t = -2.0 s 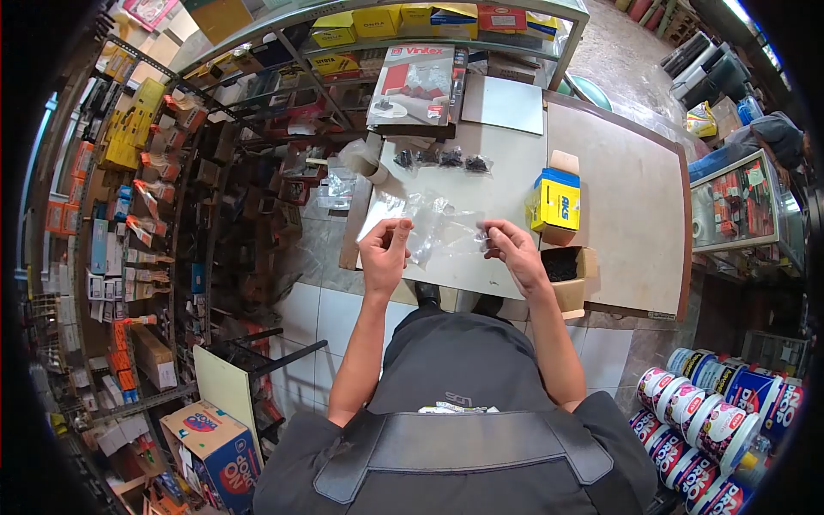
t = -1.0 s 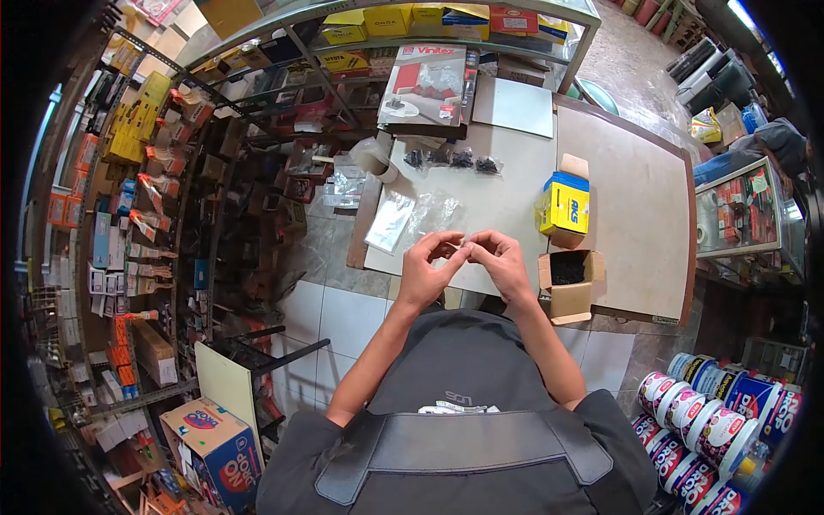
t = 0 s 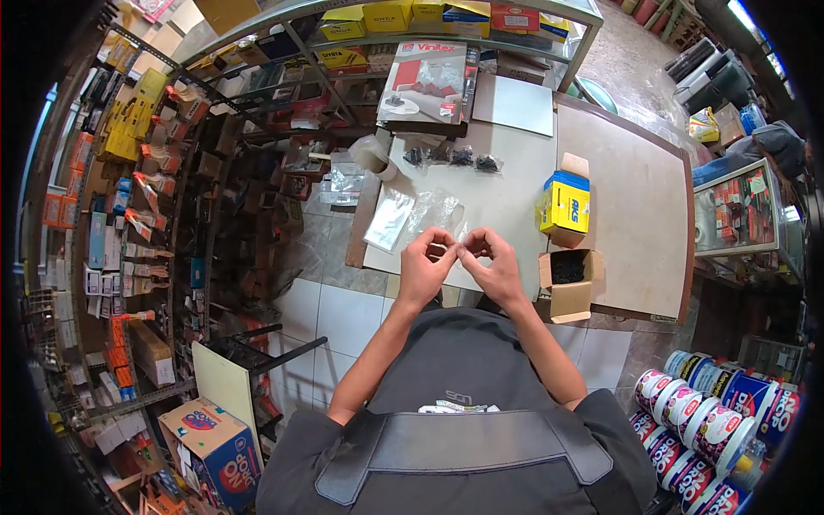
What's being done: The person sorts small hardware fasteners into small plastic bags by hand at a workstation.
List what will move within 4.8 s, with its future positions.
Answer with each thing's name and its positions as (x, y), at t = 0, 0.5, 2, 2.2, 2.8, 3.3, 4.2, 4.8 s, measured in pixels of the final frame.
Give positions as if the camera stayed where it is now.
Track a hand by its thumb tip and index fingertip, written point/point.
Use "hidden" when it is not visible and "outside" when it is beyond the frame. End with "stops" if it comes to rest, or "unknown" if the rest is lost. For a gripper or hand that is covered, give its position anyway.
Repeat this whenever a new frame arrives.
small clear plastic bag: (460, 225) (459, 213) (456, 249) (456, 250) (458, 229) (458, 218) stops
left hand: (459, 247)/(451, 241) (459, 244)/(447, 242) (439, 235)/(446, 239) (442, 237)/(448, 244) (449, 246)/(445, 238) (453, 237)/(444, 230) (453, 242)/(446, 243) (447, 241)/(439, 245)
right hand: (462, 251)/(468, 246) (473, 244)/(486, 245) (478, 238)/(474, 247) (472, 235)/(469, 245) (462, 242)/(476, 225) (472, 238)/(479, 232) (472, 239)/(485, 238) (478, 235)/(487, 235)

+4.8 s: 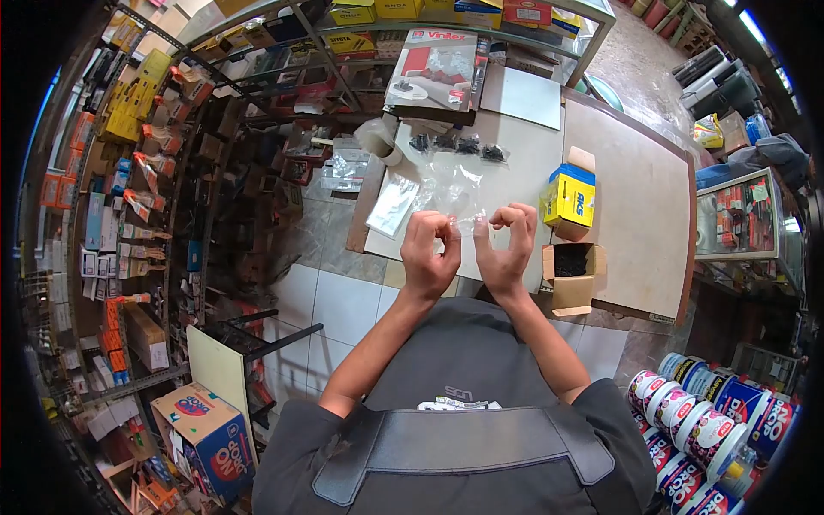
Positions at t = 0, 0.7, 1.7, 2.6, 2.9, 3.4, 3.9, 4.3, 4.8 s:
small clear plastic bag: (463, 197) (467, 197) (464, 215) (462, 205) (457, 206) (462, 207) (463, 211) (464, 205) (458, 193)
left hand: (456, 225)/(448, 228) (455, 227)/(456, 218) (448, 227)/(450, 206) (452, 230)/(440, 241) (449, 229)/(434, 240) (450, 225)/(440, 214) (451, 224)/(444, 217) (450, 226)/(441, 220) (445, 216)/(435, 214)
right hand: (487, 221)/(496, 220) (486, 225)/(494, 221) (473, 240)/(481, 239) (472, 227)/(491, 239) (473, 229)/(489, 241) (474, 231)/(486, 239) (472, 232)/(485, 240) (475, 228)/(488, 236) (472, 221)/(487, 227)

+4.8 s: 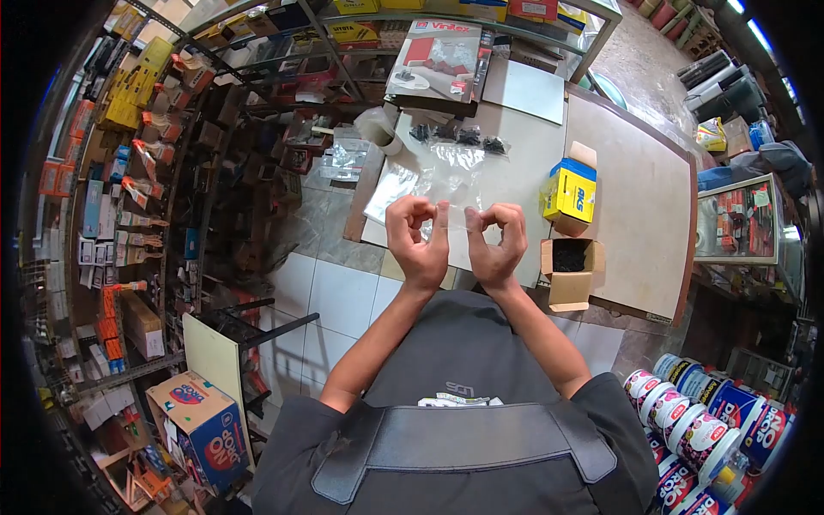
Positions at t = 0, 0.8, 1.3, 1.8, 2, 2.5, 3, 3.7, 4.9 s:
small clear plastic bag: (457, 183) (472, 174) (489, 177) (519, 205) (524, 214) (474, 256) (452, 248) (415, 244) (444, 232)
left hand: (443, 205)/(432, 203) (471, 206)/(456, 214) (475, 206)/(466, 210) (509, 228)/(496, 216) (512, 234)/(502, 226) (466, 258)/(459, 257) (438, 249)/(434, 247) (397, 244)/(393, 244) (428, 230)/(423, 229)
right hand: (471, 211)/(485, 218) (483, 204)/(500, 212) (500, 205)/(516, 215) (523, 230)/(534, 229) (531, 237)/(544, 234) (563, 260)/(569, 250) (556, 263)/(572, 246) (555, 264)/(573, 250) (568, 253)/(571, 250)

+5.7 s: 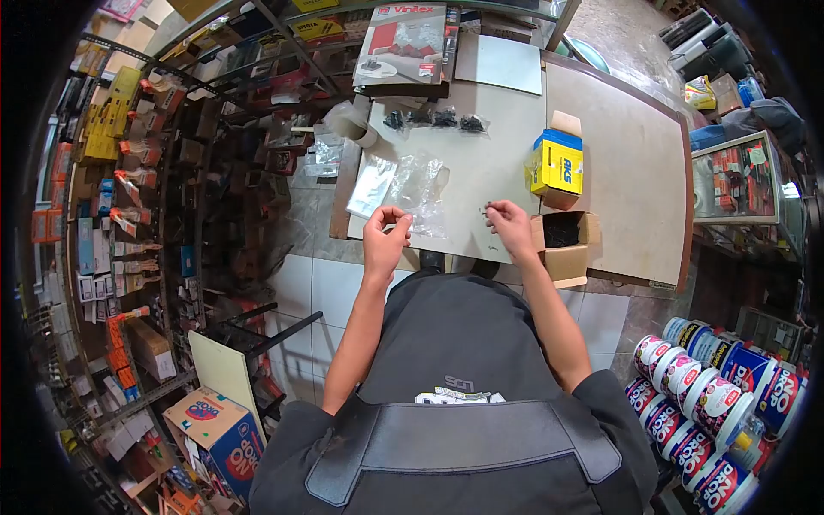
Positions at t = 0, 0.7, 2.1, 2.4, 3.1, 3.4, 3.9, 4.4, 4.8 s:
pinch of black screws: hidden hidden hidden hidden (564, 226) (519, 207) (487, 202) stops
right hand: (493, 207)/(489, 204) (517, 210)/(515, 204) (549, 231)/(557, 224) (550, 230)/(554, 224) (565, 220)/(564, 215) (525, 206)/(521, 201) (494, 200)/(488, 196) (508, 194)/(502, 194) (559, 222)/(556, 219)

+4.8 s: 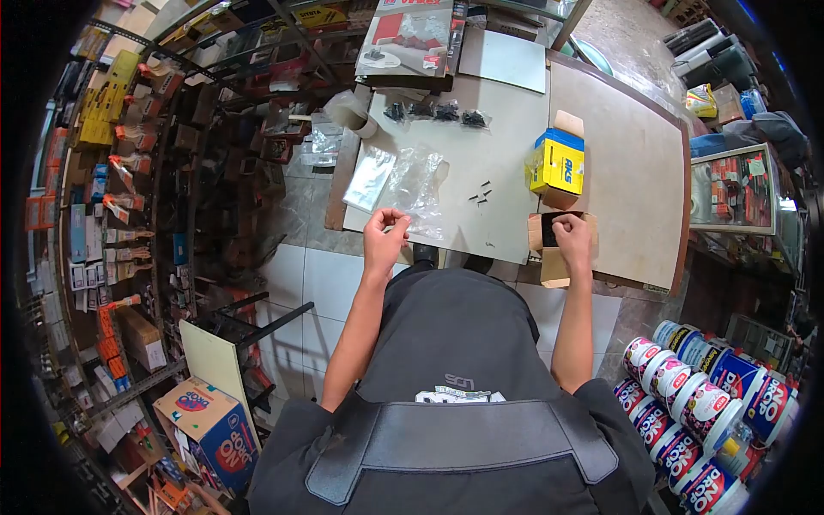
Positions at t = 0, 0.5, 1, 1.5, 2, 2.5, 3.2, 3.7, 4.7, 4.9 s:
pinch of black screws: hidden hidden (554, 218) (495, 191) (497, 203) stops
pinch of black screws: hidden hidden hidden hidden hidden hidden hidden hidden (527, 204) (500, 197)
right hand: (557, 222)/(555, 218) (549, 230)/(550, 226) (555, 213)/(555, 212) (498, 189)/(497, 187) (517, 186)/(514, 180) (548, 236)/(561, 220) (548, 240)/(556, 228) (551, 239)/(555, 233) (533, 204)/(529, 201) (503, 196)/(502, 192)

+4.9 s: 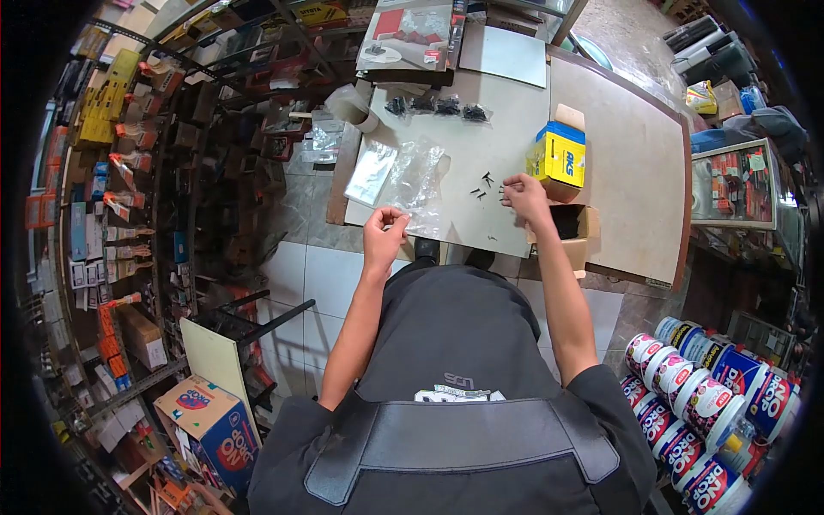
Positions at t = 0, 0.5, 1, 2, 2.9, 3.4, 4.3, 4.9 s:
pinch of black screws: hidden hidden hidden hidden hidden hidden (554, 224) (538, 206)
right hand: (505, 189)/(504, 185) (527, 179)/(528, 175) (551, 227)/(567, 210) (549, 226)/(559, 218) (558, 222)/(559, 222) (558, 224)/(558, 221) (555, 225)/(558, 220) (542, 213)/(543, 209)

